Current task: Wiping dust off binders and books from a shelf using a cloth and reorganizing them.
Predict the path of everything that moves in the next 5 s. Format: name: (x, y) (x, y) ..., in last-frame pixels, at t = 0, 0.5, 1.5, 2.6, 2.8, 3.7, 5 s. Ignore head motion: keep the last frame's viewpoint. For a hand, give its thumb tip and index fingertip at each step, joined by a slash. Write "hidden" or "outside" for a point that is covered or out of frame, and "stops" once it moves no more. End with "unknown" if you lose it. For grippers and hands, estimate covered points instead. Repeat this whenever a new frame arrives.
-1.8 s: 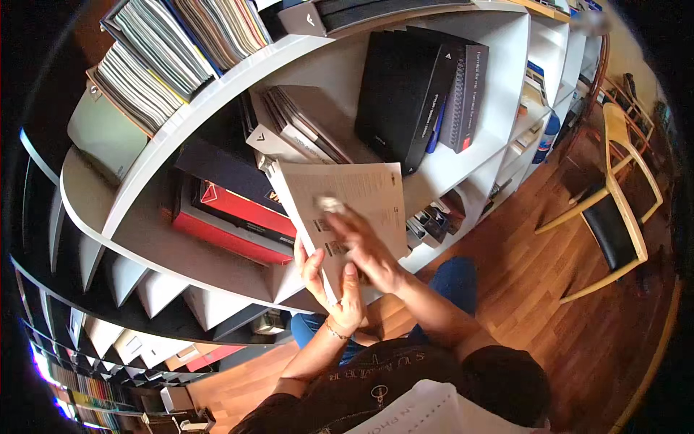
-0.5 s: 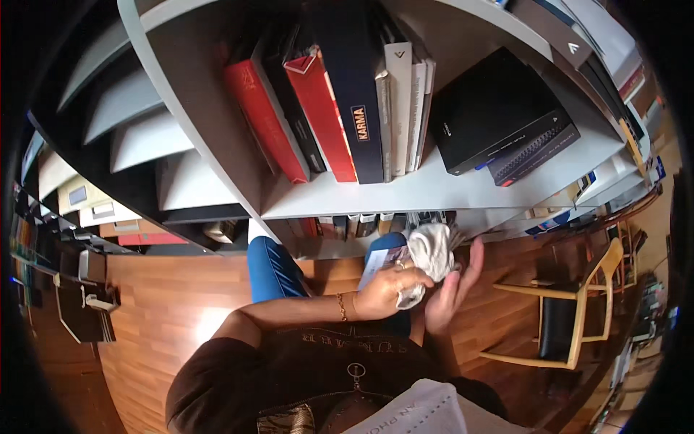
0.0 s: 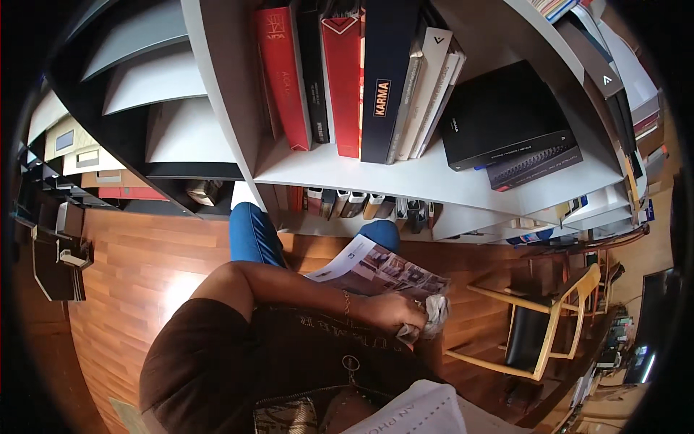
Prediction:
white cloth: (434, 316) (435, 313) (399, 258) (430, 242) (416, 181) (335, 231) (348, 244)
Architectural Hardware catalog: (380, 275) (410, 282) (384, 233) (378, 228) (380, 229) (378, 233) (418, 246)
left hand: (406, 340)/(413, 331) (423, 324)/(434, 308) (385, 295)/(398, 276) (414, 276)/(438, 257) (402, 214)/(415, 188) (347, 233)/(340, 226) (364, 241)/(366, 231)
right hand: (399, 303)/(414, 292) (491, 317)/(495, 295) (419, 292)/(398, 270) (445, 280)/(415, 256) (438, 276)/(407, 254) (407, 285)/(390, 265) (449, 319)/(451, 303)

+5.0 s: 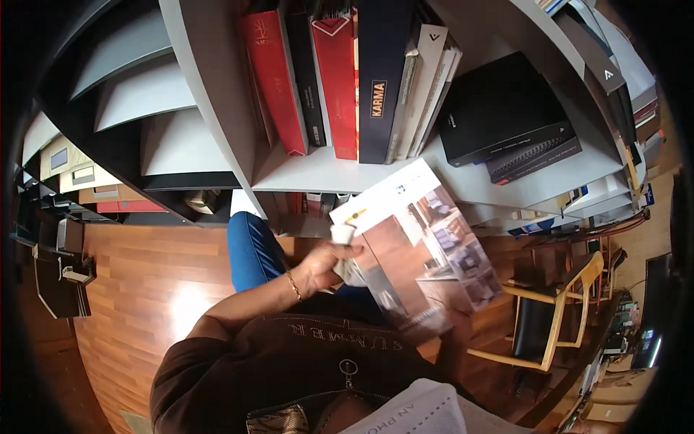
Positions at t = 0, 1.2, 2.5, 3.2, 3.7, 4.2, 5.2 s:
white cloth: (346, 253) (307, 258) (299, 259) (301, 262) (301, 259) (298, 264) (372, 179)
Architectural Hardware catalog: (415, 250) (495, 117) (478, 96) (488, 103) stops
Furniture Fittings catalog: hidden hidden hidden hidden (447, 77) (450, 87) (406, 235)
left hand: (361, 249)/(363, 238) (306, 248)/(316, 249) (295, 249)/(304, 252) (296, 250)/(305, 254) (297, 249)/(309, 250) (295, 250)/(306, 254) (367, 213)/(368, 188)
right hand: (451, 318)/(452, 302) (521, 89)/(518, 77) (496, 104)/(496, 120) (464, 34)/(447, 27) (460, 38)/(454, 28) (469, 36)/(472, 30) (409, 287)/(396, 272)

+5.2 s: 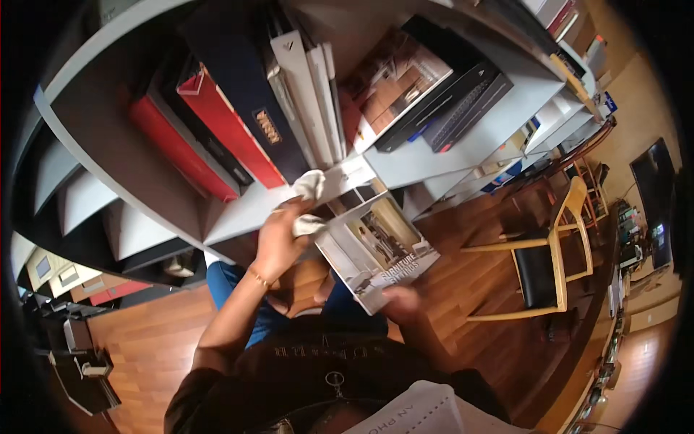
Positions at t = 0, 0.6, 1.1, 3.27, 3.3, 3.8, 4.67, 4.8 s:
white cloth: (308, 199) (337, 180) (374, 181) (340, 245) (345, 242) (370, 240) (394, 170) (388, 166)
Furniture Fittings catalog: (371, 237) (368, 236) (360, 239) (408, 226) (415, 220) (426, 179) (414, 84) (411, 79)
left hand: (314, 233)/(307, 209) (344, 218)/(348, 189) (379, 210)/(382, 187) (342, 219)/(354, 218) (345, 216)/(359, 213) (374, 200)/(391, 207) (394, 172)/(383, 132) (397, 152)/(373, 104)
right hand: (385, 288)/(367, 277) (377, 293)/(360, 293) (366, 316)/(356, 310) (418, 300)/(420, 262) (419, 298)/(422, 260) (434, 264)/(445, 227) (433, 56)/(432, 40) (431, 47)/(432, 35)

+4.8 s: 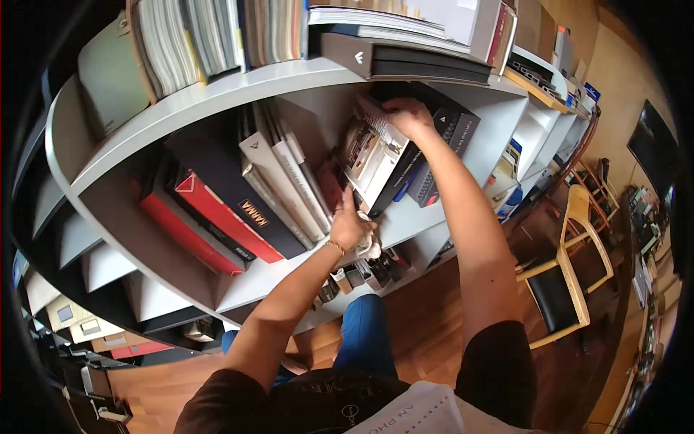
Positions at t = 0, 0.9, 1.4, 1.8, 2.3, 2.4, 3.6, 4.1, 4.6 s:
white cloth: (368, 241) (368, 231) (380, 222) (389, 214) (387, 221) (388, 226) (366, 252) stops
Furniture Fittings catalog: (374, 154) (371, 149) (383, 142) (386, 136) (373, 139) (373, 144) (374, 147) (375, 140) (376, 147)
black binder: (407, 161) (422, 136) (419, 130) (418, 129) (409, 135) (409, 139) (405, 158) (409, 151) (409, 158)
dark gray patterned book: (458, 139) (456, 147) (459, 139) (464, 134) (454, 133) (458, 135) (438, 174) stops
left hand: (374, 226)/(344, 186) (372, 217)/(349, 185) (385, 209)/(364, 177) (393, 200)/(374, 168) (392, 208)/(371, 175) (394, 212)/(369, 178) (364, 245)/(349, 214) (363, 244)/(349, 212) (362, 250)/(351, 221)
right hand: (383, 119)/(384, 105) (396, 145)/(440, 137) (412, 127)/(433, 118) (412, 119)/(456, 105) (393, 137)/(392, 105) (395, 134)/(391, 112) (403, 114)/(414, 91) (410, 90)/(421, 88) (414, 90)/(432, 94)

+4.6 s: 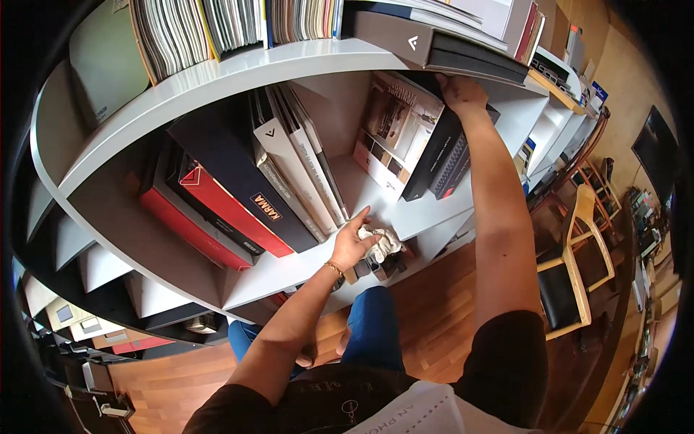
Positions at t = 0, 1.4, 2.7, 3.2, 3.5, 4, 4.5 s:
white cloth: (381, 243) (381, 242) (317, 344) (307, 334) (314, 296) (344, 288) (326, 271)
Furniture Fittings catalog: (396, 132) (391, 151) stops
Häfele catalogs with red back: (318, 152) (318, 152) (344, 152) (428, 223) (421, 268) (361, 314) (357, 312)
dark gray patterned book: (454, 165) (471, 147) stops
left hand: (378, 240)/(367, 209) (376, 238)/(367, 210) (307, 335)/(313, 323) (292, 321)/(303, 313) (291, 288)/(297, 275) (355, 332)/(349, 299) (325, 310)/(328, 285)
right hand: (438, 75)/(455, 80) (369, 93)/(377, 81) (344, 121)/(343, 117) (444, 287)/(448, 249) (411, 348)/(415, 313) (405, 362)/(389, 347) (388, 364)/(379, 351)

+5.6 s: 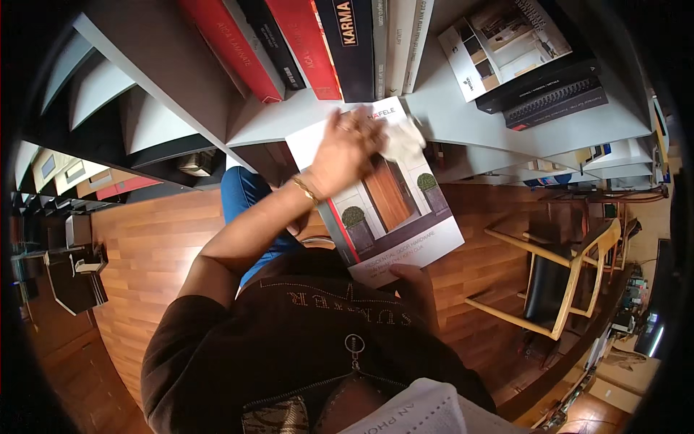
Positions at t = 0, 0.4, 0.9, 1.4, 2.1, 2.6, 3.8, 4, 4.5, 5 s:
white cloth: (401, 141) (368, 129) (378, 194) (385, 238) (365, 253) (327, 106) (325, 213) (324, 178) (269, 126) (278, 58)
Häfele catalogs with red back: (376, 195) (388, 193) (381, 194) (379, 193) (375, 189) (420, 135) (367, 189) (376, 174) (366, 76) (337, 27)
left hand: (370, 161)/(385, 141) (353, 146)/(347, 130) (362, 200)/(356, 191) (361, 234)/(388, 231) (343, 242)/(371, 231) (321, 163)/(310, 104) (311, 269)/(327, 205) (321, 236)/(329, 167) (279, 33)/(298, 38) outside
right hand: (408, 313)/(401, 289) (406, 272)/(396, 247) (438, 252)/(409, 225) (445, 247)/(414, 216) (444, 245)/(419, 208) (456, 265)/(458, 150) (439, 207)/(468, 183) (447, 196)/(475, 166) (430, 111)/(456, 28) (414, 23)/outside

